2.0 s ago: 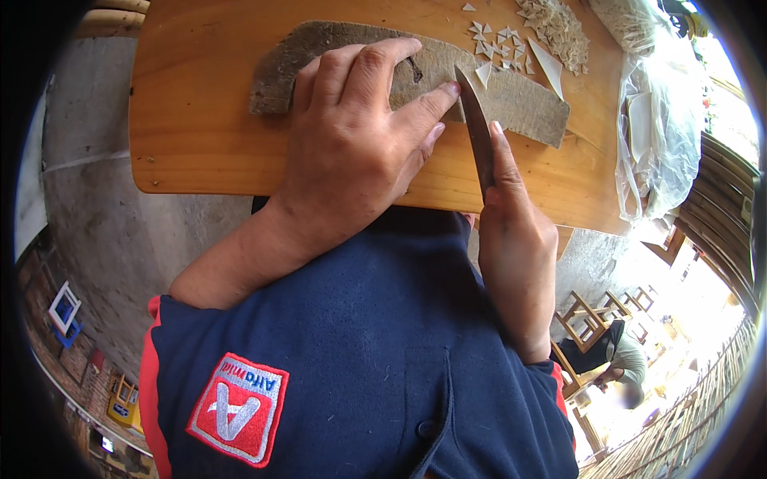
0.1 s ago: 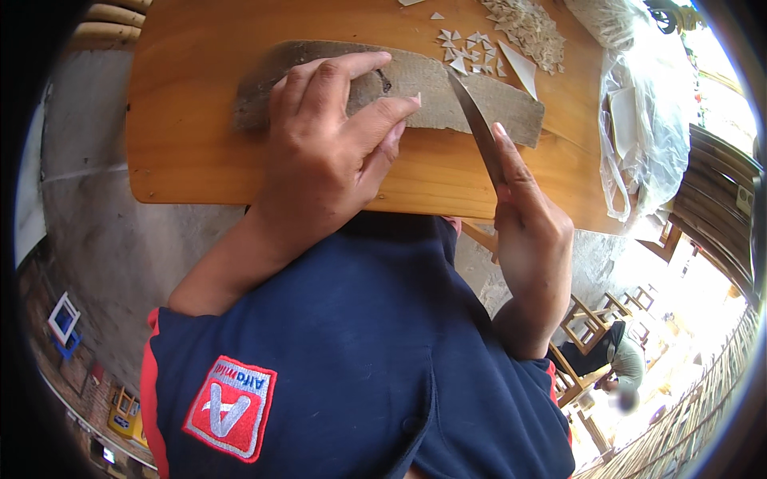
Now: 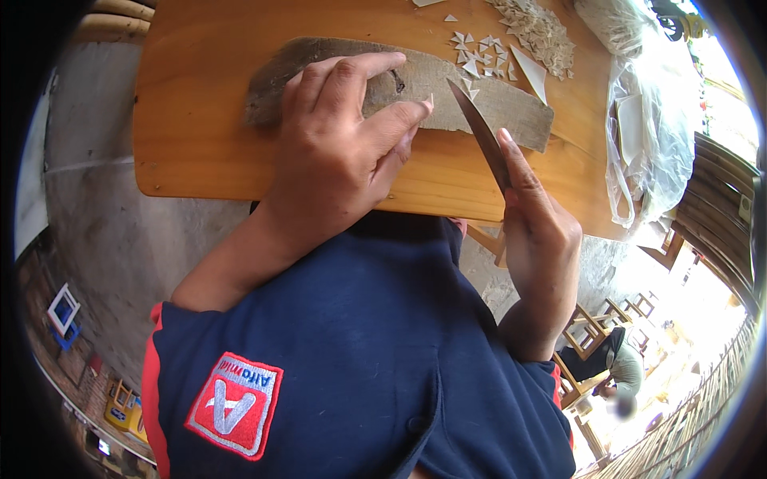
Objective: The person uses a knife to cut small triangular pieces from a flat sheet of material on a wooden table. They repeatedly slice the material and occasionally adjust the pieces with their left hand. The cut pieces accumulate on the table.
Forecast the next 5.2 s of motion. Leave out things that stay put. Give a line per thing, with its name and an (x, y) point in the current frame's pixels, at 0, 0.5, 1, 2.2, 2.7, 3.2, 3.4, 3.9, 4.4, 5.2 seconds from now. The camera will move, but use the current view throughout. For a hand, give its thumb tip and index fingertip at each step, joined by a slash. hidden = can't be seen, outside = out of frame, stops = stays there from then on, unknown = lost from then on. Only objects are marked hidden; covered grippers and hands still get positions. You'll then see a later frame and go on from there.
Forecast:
kitchen knife: (489, 146) (484, 135) (484, 132) (460, 132) (467, 148) (541, 144) (535, 157) (536, 167) (534, 162) (538, 99)
small translucent triangle piece: (429, 101) (429, 98) (430, 99) (430, 98) (446, 95) hidden hidden hidden hidden hidden
left hand: (394, 122)/(423, 105) (394, 126)/(424, 104) (395, 132)/(427, 108) (391, 132)/(419, 109) (396, 109)/(409, 85) (450, 65)/(460, 47) (461, 47)/(480, 40) (457, 58)/(469, 54) (476, 31)/(485, 22) (457, 34)/(464, 19)
right hand: (513, 197)/(498, 138) (515, 186)/(492, 129) (517, 176)/(488, 120) (501, 200)/(473, 128) (501, 195)/(480, 138) (544, 184)/(549, 139) (540, 195)/(548, 153) (538, 199)/(549, 162) (533, 198)/(544, 157) (553, 139)/(548, 96)

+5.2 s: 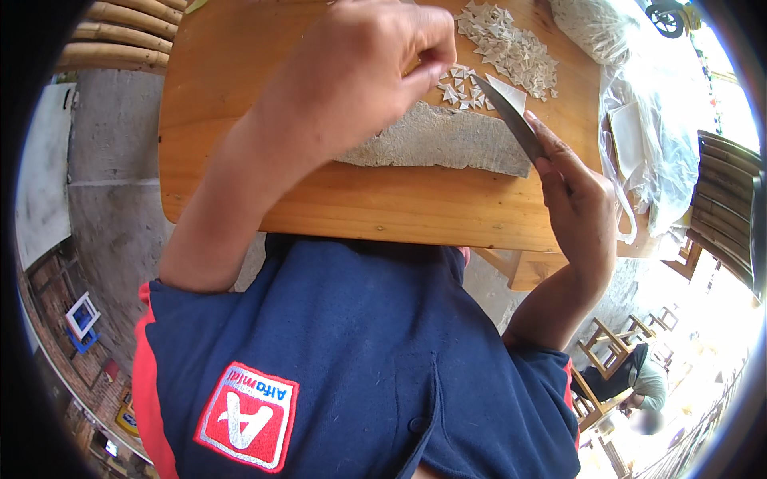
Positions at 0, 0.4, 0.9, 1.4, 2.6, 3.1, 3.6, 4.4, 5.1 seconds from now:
kitchen knife: (520, 127) (509, 156) (500, 168) (490, 161) (453, 159) (462, 170) (465, 181) (454, 170) (464, 191)
small translucent triangle piece: hidden (440, 154) (437, 143) (434, 133) stops
left hand: (426, 77)/(430, 62) (409, 151)/(422, 148) (416, 141)/(429, 136) (411, 166)/(423, 144) (407, 170)/(420, 145) (406, 171)/(420, 143) (403, 166)/(419, 135) stops
right hand: (539, 165)/(529, 123) (522, 193)/(516, 153) (512, 203)/(508, 166) (504, 203)/(496, 150) (481, 229)/(462, 154) (485, 231)/(477, 162) (489, 241)/(484, 170) (474, 241)/(468, 163) (486, 252)/(487, 179)

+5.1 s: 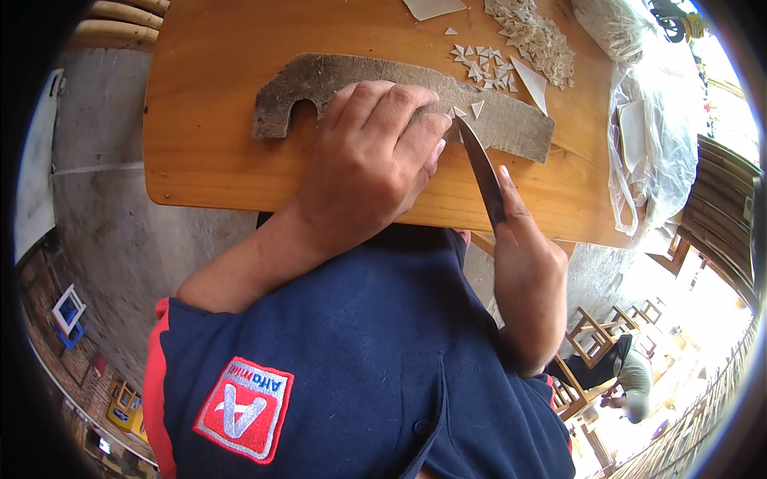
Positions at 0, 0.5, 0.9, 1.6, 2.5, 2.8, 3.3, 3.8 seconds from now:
kitchen knife: (484, 172) (504, 169) (515, 161) (502, 149) (487, 161) (521, 116) (535, 133) (586, 156)
small translucent triangle piece: (459, 111) (473, 108) (476, 107) (473, 109) (455, 113) hidden hidden hidden
left hand: (426, 142)/(444, 116) (446, 153)/(470, 104) (449, 159)/(474, 109) (446, 159)/(471, 112) (442, 133)/(461, 68) (434, 126)/(457, 62) (445, 127)/(470, 70) (533, 85)/(549, 84)
right hand: (502, 236)/(510, 162) (520, 227)/(521, 165) (528, 225)/(529, 164) (518, 210)/(514, 146) (519, 203)/(499, 155) (545, 158)/(527, 107) (553, 165)/(547, 126) (581, 184)/(585, 157)

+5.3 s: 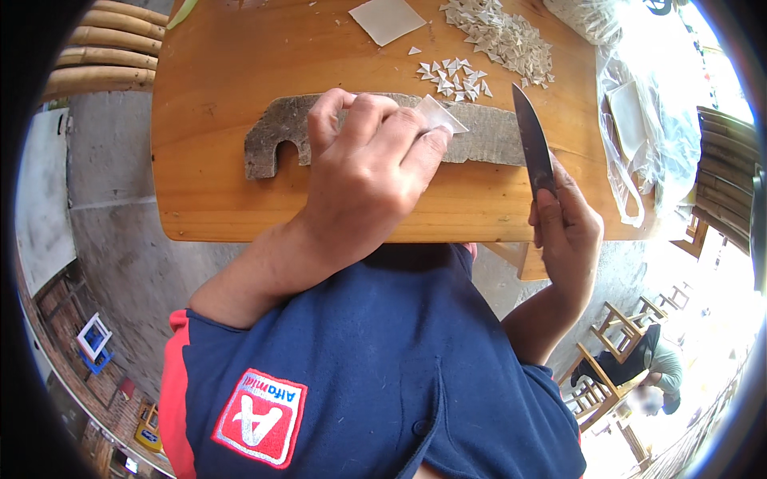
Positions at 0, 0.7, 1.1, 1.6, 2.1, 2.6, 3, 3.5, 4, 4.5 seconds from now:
kitchen knife: (535, 146) (470, 162) (462, 153) (452, 150) (443, 138) (482, 167) (482, 159) (467, 144) (455, 145) (457, 148)
large translucent triangular sheet: (441, 117) (432, 126) (433, 132) (431, 133) (428, 133) (425, 133) stops
left hand: (422, 148)/(435, 133) (412, 165)/(419, 138) (414, 161)/(420, 120) unknown
right hand: (538, 194)/(537, 150) (492, 210)/(486, 154) (490, 205)/(470, 140) (483, 214)/(461, 134) (479, 221)/(455, 136) (510, 228)/(491, 159) (508, 214)/(487, 146) (523, 177)/(475, 136) (516, 177)/(462, 139) (516, 184)/(462, 143)

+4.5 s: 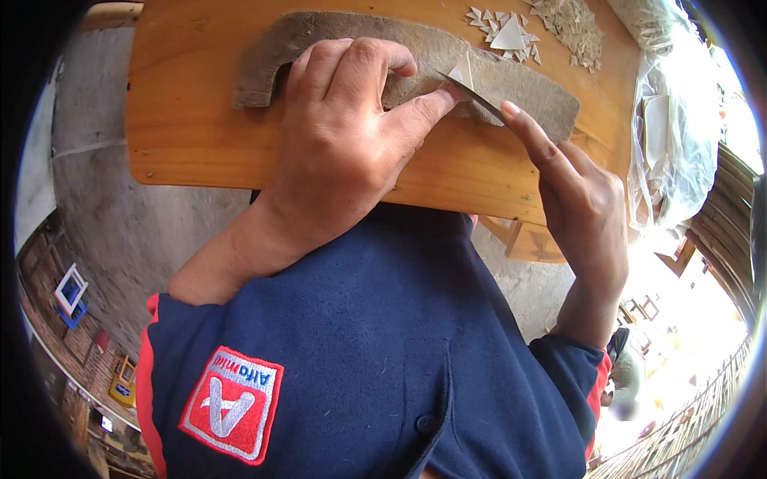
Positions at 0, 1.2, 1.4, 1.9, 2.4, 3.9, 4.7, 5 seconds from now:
kitchen knife: (491, 110) (534, 120) (507, 135) (484, 130) (477, 127) (515, 117) (500, 121) (471, 121)
large translucent triangular sheet: (461, 81) (455, 87) (456, 86) (462, 90) (463, 89) (435, 80) stops
left hand: (404, 113)/(449, 91) (428, 114)/(456, 94) (433, 118)/(460, 93) (419, 122)/(445, 92) (419, 122)/(442, 92) (397, 122)/(429, 94) (402, 118)/(431, 82) (400, 118)/(424, 86)
right hand: (546, 163)/(502, 106) (558, 174)/(547, 110) (528, 190)/(522, 126) (517, 198)/(498, 130) (503, 213)/(492, 124) (554, 170)/(524, 110) (540, 182)/(512, 118) (505, 184)/(484, 106)

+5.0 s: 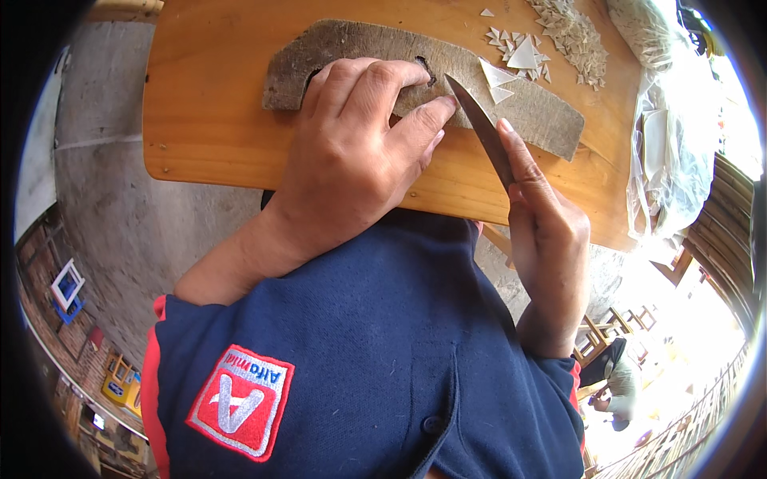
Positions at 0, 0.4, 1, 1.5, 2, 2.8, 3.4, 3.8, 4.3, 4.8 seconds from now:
kitchen knife: (487, 134) (482, 135) (487, 152) (501, 157) (495, 154) (489, 143) (498, 152) (544, 156) (514, 155) (511, 156)
left hand: (421, 129)/(446, 101) (419, 130)/(446, 101) (414, 124)/(446, 96) (420, 131)/(451, 102) (428, 129)/(450, 89) (426, 139)/(454, 99) (430, 129)/(455, 96) (453, 147)/(483, 111) (460, 93)/(470, 76) (461, 95)/(479, 85)
right hand: (515, 194)/(501, 121) (510, 207)/(496, 124) (512, 232)/(505, 153) (519, 224)/(523, 154) (516, 227)/(516, 157) (522, 218)/(505, 147) (519, 219)/(514, 149) (546, 215)/(556, 160) (520, 210)/(533, 156) (521, 216)/(527, 158)

